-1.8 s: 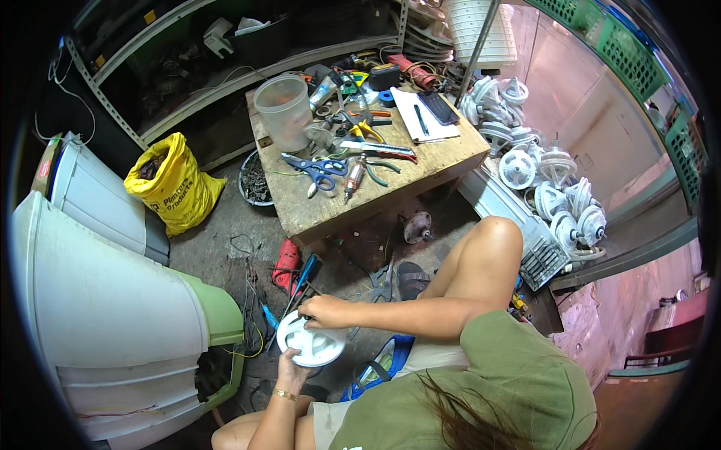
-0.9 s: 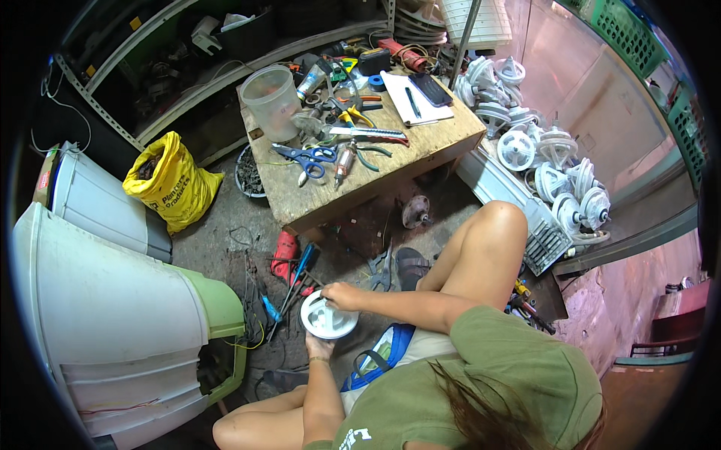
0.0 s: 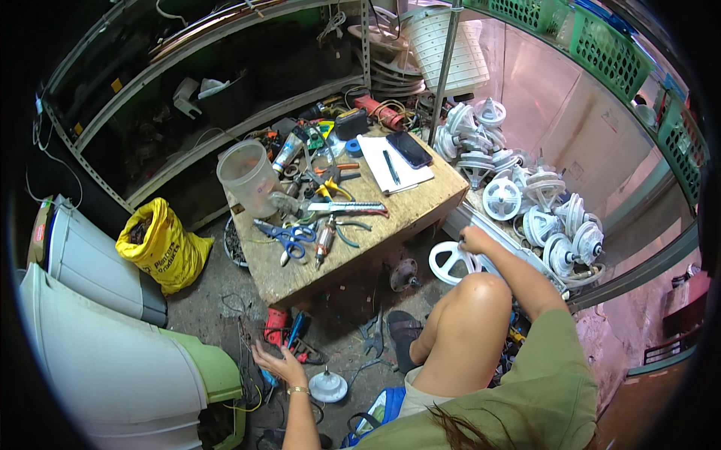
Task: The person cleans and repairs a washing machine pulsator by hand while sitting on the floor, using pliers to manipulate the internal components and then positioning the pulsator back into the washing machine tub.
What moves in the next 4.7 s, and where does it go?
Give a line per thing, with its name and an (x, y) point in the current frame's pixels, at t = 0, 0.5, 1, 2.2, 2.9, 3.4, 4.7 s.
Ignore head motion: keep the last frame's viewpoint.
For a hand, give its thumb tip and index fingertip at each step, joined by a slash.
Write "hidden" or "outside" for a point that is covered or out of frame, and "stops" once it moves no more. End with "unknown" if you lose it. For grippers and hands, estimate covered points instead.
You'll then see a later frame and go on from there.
left hand: (281, 348)/(257, 342) (267, 274)/(245, 263) (268, 276)/(249, 264) (269, 280)/(251, 267) stops
right hand: (461, 248)/(461, 241) (450, 264)/(451, 258) (471, 189)/(472, 190) (446, 148)/(455, 137) (461, 135)/(467, 128) (461, 138)/(468, 129) (471, 122)/(479, 126)

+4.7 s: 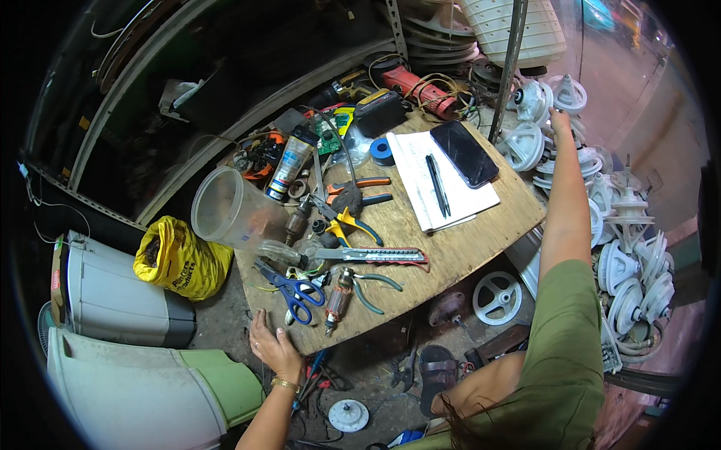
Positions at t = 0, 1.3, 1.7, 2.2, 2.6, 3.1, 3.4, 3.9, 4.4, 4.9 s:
white gearbox with pulley: (533, 101) (558, 118) (524, 100) stops
large off-white gearbox with pulley: (629, 210) (629, 210) (629, 210) (629, 210) (629, 210) (623, 213) (637, 182) (602, 185) stops
white gearbox with black shaft: hidden hidden hidden (650, 253) (650, 253) (650, 253) (650, 253) (648, 244) (646, 237) (643, 203)
left hand: (279, 330)/(261, 313) (281, 330)/(262, 312) (280, 326)/(264, 310) (276, 324)/(260, 309) (276, 321)/(260, 305) (276, 315)/(262, 302) (283, 313)/(269, 299) (277, 314)/(262, 302) (276, 312)/(261, 300) (316, 325)/(286, 298)
right hand: (546, 103)/(553, 108) (552, 127)/(557, 133) (515, 152)/(522, 137) (549, 197)/(566, 172) (593, 214)/(621, 199) (616, 242)/(634, 233) (626, 203)/(649, 198) (640, 255)/(663, 252) (643, 249)/(659, 237) (644, 254)/(666, 239)

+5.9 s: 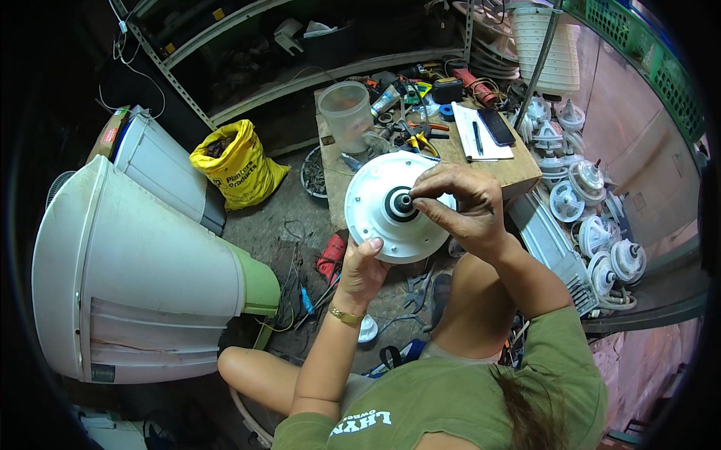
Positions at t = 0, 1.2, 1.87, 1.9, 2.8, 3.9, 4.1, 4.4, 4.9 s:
white gearbox with black shaft: (398, 207) (374, 241) (431, 161) (445, 160) (617, 206) (608, 208) stops
white gearbox with pulley: (627, 260) (627, 260) (627, 260) (627, 260) (627, 260) (615, 176) stops
left hand: (379, 242)/(385, 207) (352, 270)/(353, 234) (410, 176)/(421, 164) (426, 170)/(434, 160) (387, 211)/(364, 183) (376, 211)/(356, 183) (381, 211)/(360, 184) unknown
right hand: (418, 206)/(415, 192) (394, 242)/(396, 234) (479, 161)/(464, 144) (491, 158)/(475, 146) (625, 216)/(637, 220) (612, 177)/(620, 175) (636, 227)/(645, 218) (629, 260)/(630, 252) (648, 252)/(653, 248)

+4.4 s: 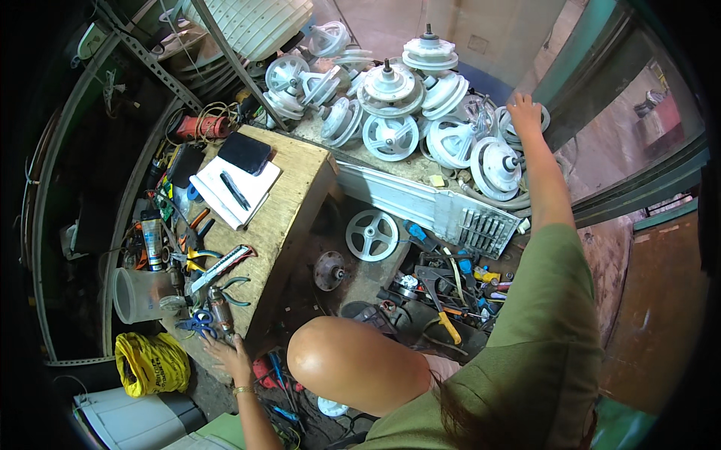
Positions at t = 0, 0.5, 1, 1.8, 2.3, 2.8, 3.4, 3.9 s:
white gearbox with pulley: (524, 120) (521, 100) (489, 79) (497, 91) (491, 93) stops
white gearbox with black shaft: (452, 142) (452, 142) (452, 142) (452, 142) (453, 142) (487, 97) (199, 408) (232, 265)
right hand: (518, 116)/(512, 106) (535, 92)/(538, 84) (496, 82)/(498, 59) (496, 121)/(510, 100) (449, 158)/(456, 124) (490, 101)/(507, 84) (213, 375)/(193, 364) (267, 204)/(257, 192)

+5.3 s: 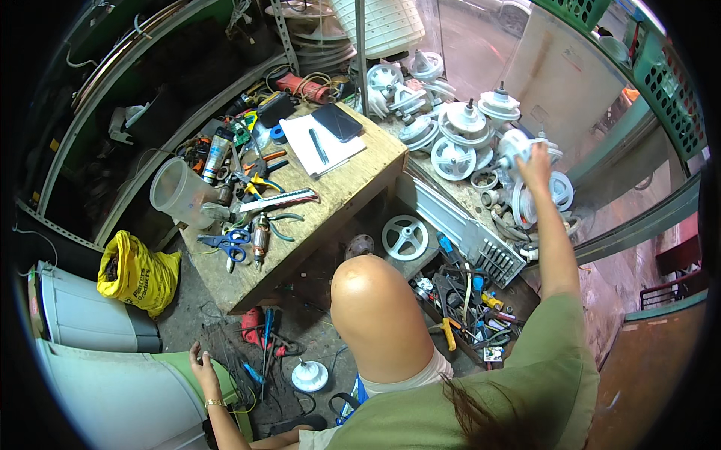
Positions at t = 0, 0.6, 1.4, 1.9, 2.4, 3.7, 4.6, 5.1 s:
large off-white gearbox with pulley: (465, 121) (465, 121) (532, 133) (524, 130) (511, 132) (503, 149) (507, 162) (507, 162)
white gearbox with spoked pulley: (453, 157) (453, 157) (453, 157) (453, 157) (453, 157) (453, 157) (468, 173) (459, 168)
left hand: (205, 352)/(197, 342) (316, 252)/(320, 214) (327, 237)/(336, 204) stops
right hand: (518, 158)/(532, 147) (471, 148)/(492, 135) (556, 129)/(564, 138) (540, 123)/(553, 128) (520, 147)/(535, 140) (504, 165)/(532, 152) (483, 196)/(483, 177) (468, 187)/(473, 163)

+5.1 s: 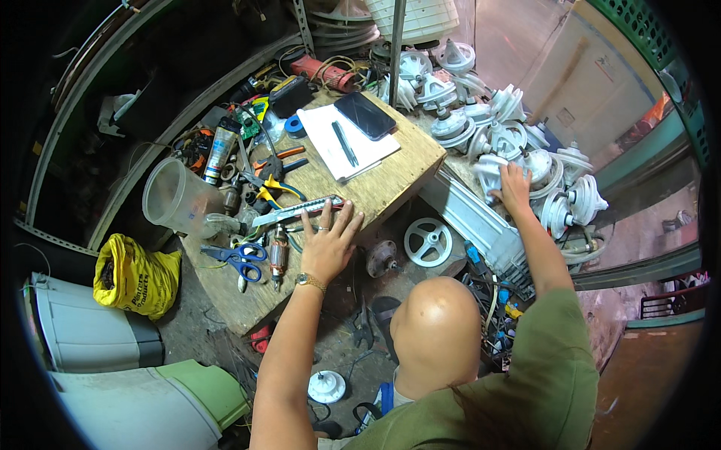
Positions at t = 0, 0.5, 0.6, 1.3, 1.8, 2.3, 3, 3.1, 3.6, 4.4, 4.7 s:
white gearbox with spoked pulley: (491, 177) (483, 165) (482, 151) (484, 156) hidden hidden hidden hidden hidden hidden hidden
white conical gearbox with pulley: (437, 91) (437, 91) (437, 91) (437, 91) (443, 73) (472, 58) (258, 415) (276, 413) (309, 402) stops
right hand: (492, 194)/(500, 168) (475, 174)/(475, 147) (470, 155)/(475, 137) (407, 100)/(415, 84) (465, 67)/(470, 75) (499, 63)/(479, 58) (261, 362)/(266, 350) (299, 328)/(303, 315) (318, 337)/(318, 324) (348, 316)/(344, 306) (368, 296)/(364, 292)

